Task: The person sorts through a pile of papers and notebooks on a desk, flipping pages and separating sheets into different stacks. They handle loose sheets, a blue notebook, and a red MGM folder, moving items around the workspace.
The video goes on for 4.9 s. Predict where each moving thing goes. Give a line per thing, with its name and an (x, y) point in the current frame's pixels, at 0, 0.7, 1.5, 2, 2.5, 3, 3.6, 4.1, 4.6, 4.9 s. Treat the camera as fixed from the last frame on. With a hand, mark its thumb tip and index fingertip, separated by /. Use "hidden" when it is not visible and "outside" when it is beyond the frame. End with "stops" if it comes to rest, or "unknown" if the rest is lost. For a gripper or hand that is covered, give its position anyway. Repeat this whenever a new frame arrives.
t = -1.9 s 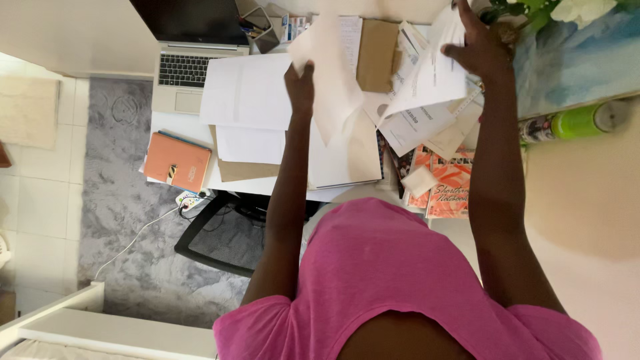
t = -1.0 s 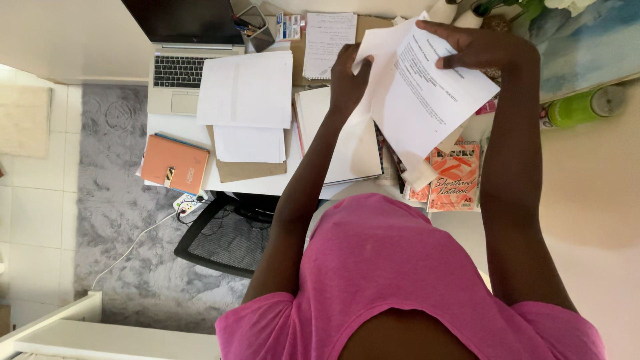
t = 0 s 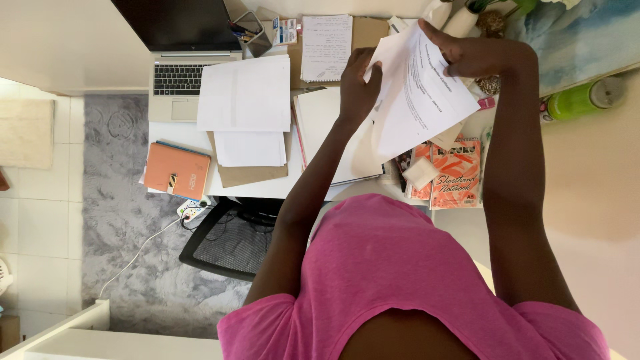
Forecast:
stack of white papers: (383, 90) (411, 60) (366, 74) (281, 69) (256, 96) (284, 65) (374, 84) (373, 77) (371, 62) (357, 71)
white printed letter: (424, 92) (416, 58) (376, 70) (414, 69) (419, 70) (409, 63) (383, 72) (381, 67) hidden hidden
left hand: (377, 64)/(381, 45) (389, 82)/(407, 49) (329, 50)/(326, 45) (239, 87)/(234, 87) (229, 116)/(224, 113) (254, 63)/(253, 54) (331, 46)/(335, 44) (341, 37)/(345, 33) (331, 34)/(314, 20) (331, 78)/(326, 67)
right hand: (443, 76)/(421, 17) (427, 38)/(417, 40) (411, 68)/(405, 65) (439, 66)/(437, 60) (446, 71)/(444, 66) (435, 59)/(433, 53) (408, 68)/(403, 60) (415, 68)/(408, 62) (392, 79)/(398, 71) (372, 95)/(377, 89)

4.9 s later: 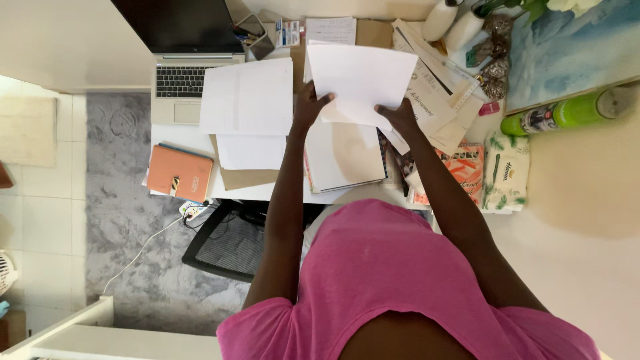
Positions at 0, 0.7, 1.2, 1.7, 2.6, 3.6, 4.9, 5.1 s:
stack of white papers: (360, 84) (297, 67) (301, 79) (355, 89) (375, 87) (368, 82) (381, 72) (379, 79)
white certificate of achievement: (425, 108) (415, 100) (457, 58) (376, 94) (377, 87) (368, 82) hidden hidden
white sheet with orange print: hidden hidden hidden (433, 90) (433, 90) (433, 90) (416, 132) (409, 114)
left hand: (334, 92)/(329, 81) (283, 89)/(280, 82) (290, 100)/(286, 96) (329, 103)/(332, 98) (344, 101)/(348, 97) (345, 102)/(341, 92) (356, 96)/(355, 80) (367, 99)/(370, 88)
right hand: (375, 108)/(380, 101) (394, 144)/(389, 117) (487, 97)/(484, 83) (414, 115)/(414, 104) (403, 107)/(406, 81) (383, 102)/(385, 90) (408, 89)/(416, 80) (398, 70)/(406, 56)

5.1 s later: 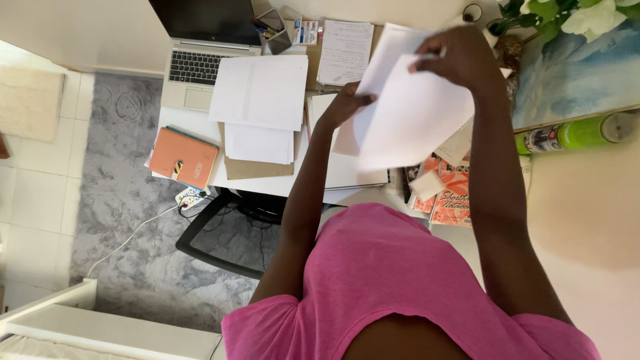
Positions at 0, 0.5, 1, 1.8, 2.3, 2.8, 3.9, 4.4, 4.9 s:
stack of white papers: (388, 80) (399, 85) (419, 62) (385, 76) (385, 65) (381, 74) (363, 88) (358, 95) (358, 83)
white sheet with orange print: (415, 115) (407, 97) (419, 64) (385, 76) hidden hidden hidden hidden hidden
white form with table: hidden hidden hidden (428, 126) (422, 115) (406, 122) (369, 89) (361, 98) (358, 85)
left hand: (374, 98)/(378, 88) (372, 79)/(380, 81) (377, 73)/(378, 59) (352, 86)/(353, 79) (356, 82)/(357, 68) (368, 90)/(372, 80) (340, 89)/(339, 80) (340, 98)/(336, 93) (342, 92)/(339, 88)
right hand: (408, 70)/(417, 58) (403, 48)/(419, 32) (465, 31)/(477, 22) (423, 141)/(421, 142) (428, 92)/(418, 96) (390, 83)/(385, 81) (379, 109)/(383, 90) (365, 106)/(373, 90) (368, 96)/(375, 84)

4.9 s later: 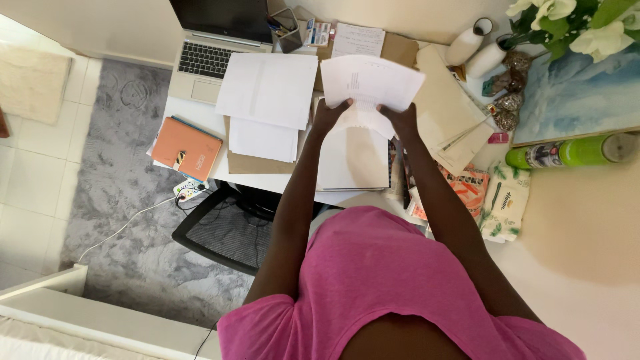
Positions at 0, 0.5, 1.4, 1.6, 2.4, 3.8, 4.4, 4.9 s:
stack of white papers: (368, 92) (323, 87) (312, 86) (335, 75) (391, 92) (389, 87) (372, 92) (371, 103)
white form with table: (368, 94) (323, 92) (312, 89) (334, 78) hidden hidden hidden hidden
cream sheet: (442, 105) (435, 108) (467, 121) (461, 128) (407, 104) (389, 92) (372, 93) (371, 103)
left hand: (351, 99)/(348, 95) (311, 108)/(309, 106) (301, 106)/(298, 105) (317, 89)/(312, 89) (370, 101)/(367, 94) (361, 103)/(356, 88) (352, 105)/(348, 98) (352, 115)/(348, 111)
right hand: (377, 106)/(385, 95) (436, 115)/(466, 120) (515, 138)/(511, 137) (530, 120)/(528, 117) (451, 54)/(444, 42) (393, 114)/(407, 88) (383, 112)/(390, 103) (381, 124)/(387, 114)

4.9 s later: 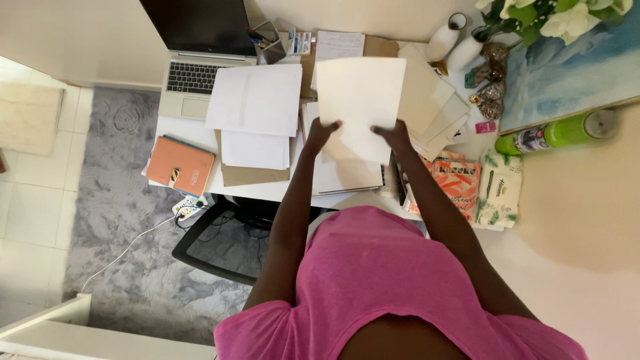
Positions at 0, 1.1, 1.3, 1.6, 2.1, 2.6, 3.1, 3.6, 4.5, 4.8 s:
stack of white papers: (359, 108) (355, 91) (344, 88) (304, 74) (305, 77) (331, 84) (375, 80) (376, 91) (371, 103) (372, 94)
cream sheet: (359, 108) (355, 91) (344, 88) (304, 74) (305, 77) (331, 84) hidden hidden hidden hidden
off-white stiff sheet: (430, 100) (430, 100) (430, 100) (418, 97) (417, 91) (450, 113) (390, 109) (375, 101) (370, 110) (372, 117)
left hand: (342, 121)/(338, 117) (344, 109)/(340, 108) (330, 110)/(325, 106) (298, 109)/(294, 102) (298, 109)/(295, 104) (313, 107)/(308, 94) (342, 103)/(337, 99) (333, 99)/(337, 94) (343, 119)/(341, 114) (343, 122)/(340, 112)
right hand: (371, 128)/(376, 118) (373, 117)/(378, 114) (378, 114)/(379, 107) (429, 113)/(453, 116) (430, 105)/(446, 97) (501, 93)/(503, 73) (431, 76)/(436, 58) (426, 64)/(451, 31) (383, 118)/(386, 96) (388, 126)/(399, 106)

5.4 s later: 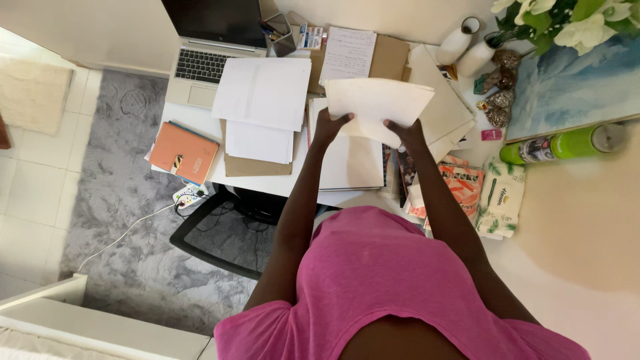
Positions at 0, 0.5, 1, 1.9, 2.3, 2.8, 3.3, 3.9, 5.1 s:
stack of white papers: (375, 108) (367, 105) (349, 88) (393, 95) (384, 138) (373, 126) (373, 113) (328, 81) (323, 93)
glossy white sheet: (438, 105) (438, 105) (438, 105) (438, 105) (438, 105) (438, 105) (438, 105) (438, 105) (487, 105)
left hand: (351, 114)/(349, 107) (348, 117)/(342, 112) (365, 121)/(359, 107) (356, 131)/(351, 118) (342, 134)/(338, 128) (344, 127)/(339, 122) (344, 121)/(341, 118) (307, 118)/(303, 111) (301, 126)/(296, 121)
right hand: (385, 123)/(391, 113) (379, 131)/(383, 126) (361, 142)/(357, 112) (391, 144)/(393, 132) (416, 142)/(419, 132) (399, 130)/(403, 126) (398, 127)/(405, 122) (452, 110)/(459, 119) (525, 134)/(542, 131)

